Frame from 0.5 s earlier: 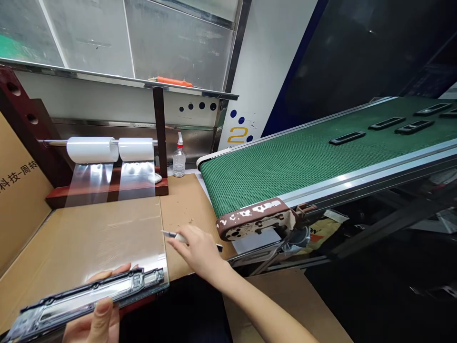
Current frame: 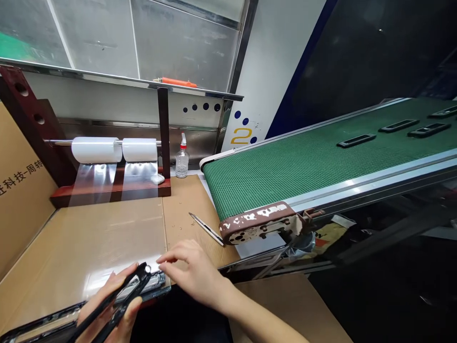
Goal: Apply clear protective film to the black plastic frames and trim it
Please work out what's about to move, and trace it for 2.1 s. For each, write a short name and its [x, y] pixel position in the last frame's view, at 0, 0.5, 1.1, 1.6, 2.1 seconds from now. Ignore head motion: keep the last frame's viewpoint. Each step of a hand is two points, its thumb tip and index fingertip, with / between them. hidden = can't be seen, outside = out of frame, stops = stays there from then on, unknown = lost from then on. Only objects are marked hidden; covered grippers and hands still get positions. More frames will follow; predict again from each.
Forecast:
black plastic frame: [111, 307] [113, 305] [135, 283] [152, 266] [156, 240]
right hand: [164, 262]/[162, 259] [162, 261]/[159, 264] [172, 257]/[169, 246] [169, 276]/[167, 255] [174, 243]/[170, 228]

